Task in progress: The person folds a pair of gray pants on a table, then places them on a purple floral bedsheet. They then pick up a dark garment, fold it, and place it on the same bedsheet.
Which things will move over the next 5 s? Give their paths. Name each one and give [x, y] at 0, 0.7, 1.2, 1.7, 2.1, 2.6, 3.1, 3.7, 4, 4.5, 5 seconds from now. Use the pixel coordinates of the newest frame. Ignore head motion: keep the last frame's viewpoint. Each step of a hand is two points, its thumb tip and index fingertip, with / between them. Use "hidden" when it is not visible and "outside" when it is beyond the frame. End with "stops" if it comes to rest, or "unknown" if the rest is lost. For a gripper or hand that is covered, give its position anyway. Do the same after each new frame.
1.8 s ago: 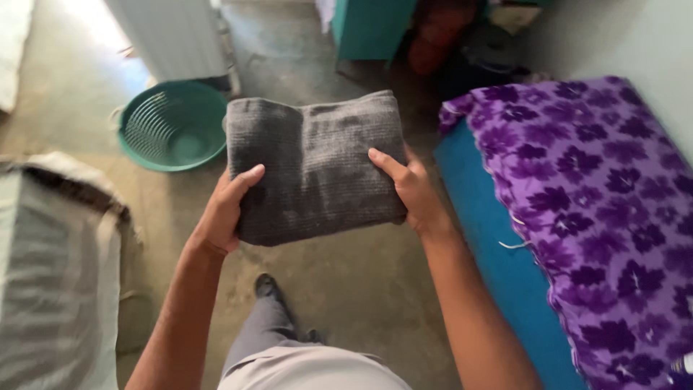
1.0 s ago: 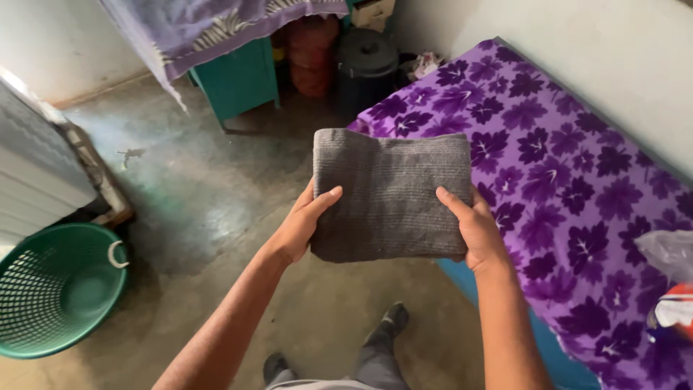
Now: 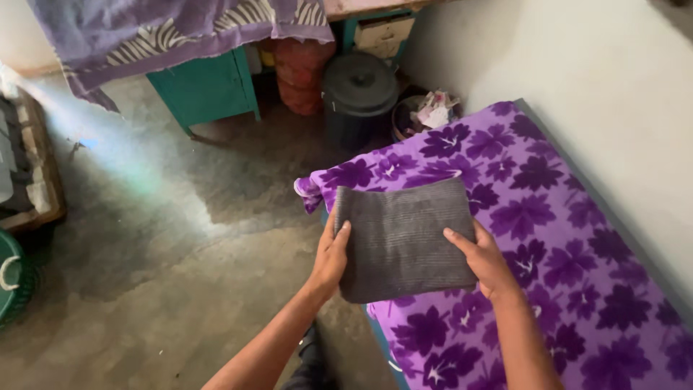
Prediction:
folded gray ribbed pants: [406, 241] [377, 180] [375, 174] [368, 167] [370, 164] [370, 164] [370, 164] [371, 162] [370, 163] [372, 164] [377, 157]
left hand: [348, 223]/[342, 201] [336, 185]/[324, 183] [350, 195]/[329, 178] [362, 202]/[334, 186] [371, 176]/[356, 157] [378, 187]/[363, 164] [365, 209]/[363, 185] [366, 200]/[361, 192] [363, 205]/[363, 200] [369, 206]/[366, 202] [382, 196]/[374, 172]
right hand: [447, 231]/[446, 217] [409, 161]/[417, 156] [398, 155]/[403, 149] [393, 164]/[405, 147] [369, 166]/[364, 147] [381, 174]/[382, 155] [400, 176]/[409, 160] [407, 175]/[409, 159] [413, 178]/[411, 170] [419, 182]/[419, 175] [385, 178]/[388, 156]

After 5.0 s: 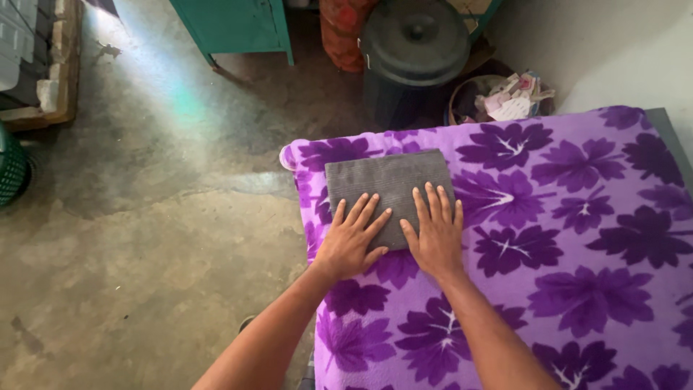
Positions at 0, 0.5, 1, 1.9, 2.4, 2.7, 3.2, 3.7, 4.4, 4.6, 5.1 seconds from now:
left hand: [386, 252]/[387, 210] [372, 246]/[374, 214] [312, 268]/[304, 237] unknown
right hand: [402, 222]/[418, 191] [380, 241]/[389, 214] [319, 260]/[314, 232] unknown

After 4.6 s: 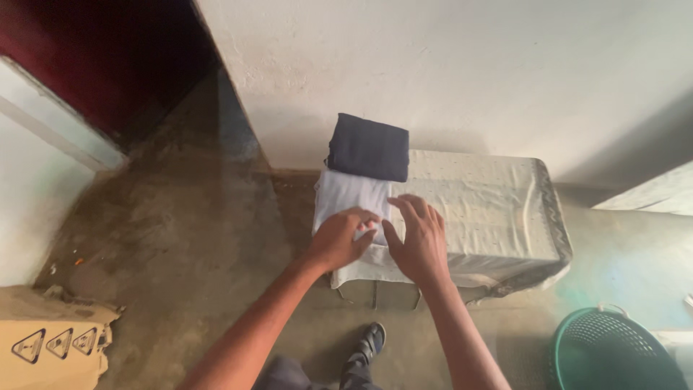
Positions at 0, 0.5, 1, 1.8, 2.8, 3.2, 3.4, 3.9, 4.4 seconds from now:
folded dark navy garment: [368, 148] [368, 148] [368, 148] [363, 149] [363, 148] [361, 160] [360, 160] [359, 148] [356, 140]
left hand: [373, 232]/[378, 220] [357, 170]/[358, 164] [353, 156]/[333, 137] [352, 159]/[332, 136] [346, 155]/[329, 129] [344, 157]/[316, 147] [342, 153]/[328, 152] [338, 148]/[314, 130] [336, 143]/[322, 107]
right hand: [386, 223]/[391, 199] [368, 169]/[372, 152] [379, 154]/[391, 141] [373, 159]/[402, 155] [376, 162]/[392, 165] [376, 172]/[393, 181] [375, 171]/[393, 176] [375, 159]/[400, 151] [378, 157]/[402, 124]

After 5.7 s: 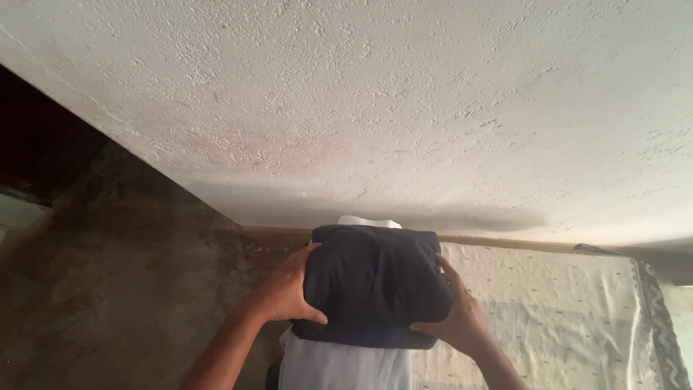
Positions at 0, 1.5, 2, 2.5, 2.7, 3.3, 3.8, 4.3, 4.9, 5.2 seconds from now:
folded dark navy garment: [372, 286] [373, 270] [361, 266] [368, 263] [365, 268] [394, 298] [404, 311] [420, 348] outside outside
left hand: [324, 320]/[320, 242] [364, 283]/[345, 207] [386, 344]/[371, 328] [366, 342]/[349, 317] [364, 344]/[341, 317] [393, 340]/[371, 295] [392, 331]/[341, 288] outside/[440, 361] outside unknown
right hand: [410, 327]/[440, 253] [401, 288]/[420, 256] [400, 274]/[414, 250] [411, 275]/[413, 267] [408, 287]/[407, 281] [430, 328]/[433, 318] [438, 348]/[445, 338] outside/[455, 374] outside outside

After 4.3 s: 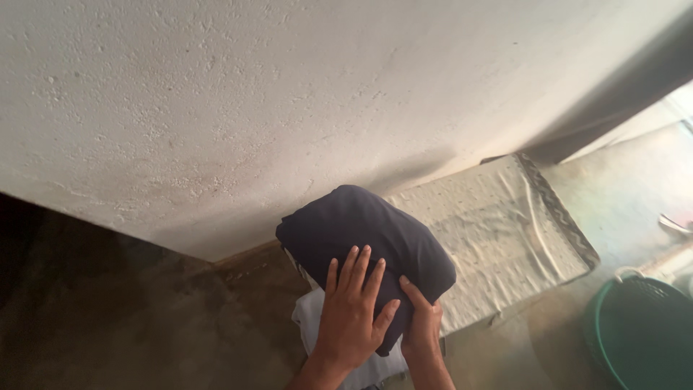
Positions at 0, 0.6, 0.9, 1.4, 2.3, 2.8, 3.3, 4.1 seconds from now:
folded dark navy garment: [367, 262] [450, 316] [536, 384] outside outside hidden hidden outside
left hand: [397, 300]/[379, 259] [481, 388]/[473, 323] unknown
right hand: [405, 281]/[406, 272] [487, 351]/[486, 334] outside outside outside unknown

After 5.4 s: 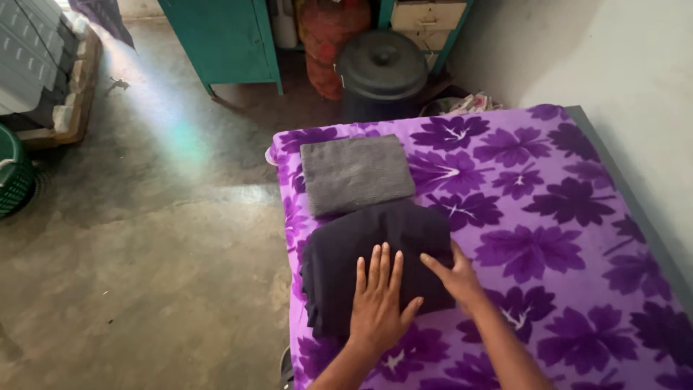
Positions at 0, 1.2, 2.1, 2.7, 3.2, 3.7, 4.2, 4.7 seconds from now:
folded dark navy garment: [377, 266] [384, 225] [384, 238] [385, 256] [383, 265] [378, 264] [380, 271] [378, 271]
left hand: [422, 295]/[397, 248] [324, 201]/[320, 208] [352, 219]/[308, 198] [341, 230]/[305, 215] [383, 224]/[364, 198] [371, 227]/[345, 210] [352, 221]/[323, 215] [375, 287]/[358, 243]
right hand: [425, 257]/[436, 235] [445, 209]/[458, 188] [421, 227]/[432, 224] [429, 240]/[460, 228] [355, 296]/[369, 255] [381, 229]/[395, 193] [389, 215]/[408, 208] [383, 271]/[401, 242]

